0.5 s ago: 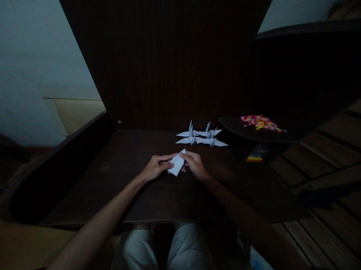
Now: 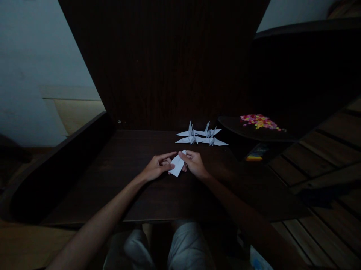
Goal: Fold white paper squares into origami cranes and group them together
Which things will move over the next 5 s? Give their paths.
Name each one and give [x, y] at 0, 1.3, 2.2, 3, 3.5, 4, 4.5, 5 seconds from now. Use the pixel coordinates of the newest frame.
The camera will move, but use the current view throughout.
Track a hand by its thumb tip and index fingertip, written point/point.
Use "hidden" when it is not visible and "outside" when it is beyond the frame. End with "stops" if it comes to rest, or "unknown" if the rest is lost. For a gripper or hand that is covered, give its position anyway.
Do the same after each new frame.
white origami paper crane: [178, 164] [173, 155] [173, 153] [173, 153] [174, 153] [173, 158] [173, 161] [176, 156]
left hand: [176, 167]/[178, 154] [169, 157]/[170, 157] [172, 157]/[173, 155] [171, 156]/[167, 141] [170, 156]/[172, 153] [172, 158]/[166, 152] [173, 162]/[165, 152] [171, 158]/[168, 153]
right hand: [179, 153]/[180, 160] [179, 157]/[176, 156] [177, 158]/[176, 156] [177, 157]/[179, 146] [179, 155]/[178, 153] [176, 159]/[181, 156] [175, 160]/[177, 158] [178, 155]/[179, 158]

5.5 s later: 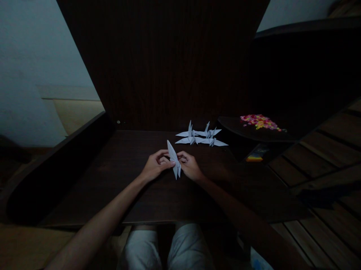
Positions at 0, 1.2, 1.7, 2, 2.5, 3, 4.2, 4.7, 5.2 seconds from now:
white origami paper crane: [175, 161] [172, 166] [174, 165] [173, 159] [173, 157] [173, 158] [176, 159] [178, 159] [197, 156]
left hand: [175, 164]/[173, 154] [175, 168]/[176, 163] [177, 167]/[176, 163] [174, 160]/[173, 159] [172, 158]/[170, 152] [173, 161]/[172, 149] [174, 162]/[173, 151] [173, 162]/[172, 154] [182, 155]/[179, 151]
right hand: [173, 160]/[176, 159] [181, 159]/[182, 156] [180, 155]/[186, 151] [178, 157]/[182, 149] [178, 158]/[178, 156] [184, 151]/[182, 160] [181, 154]/[182, 155] [183, 154]/[183, 157] [205, 156]/[210, 158]

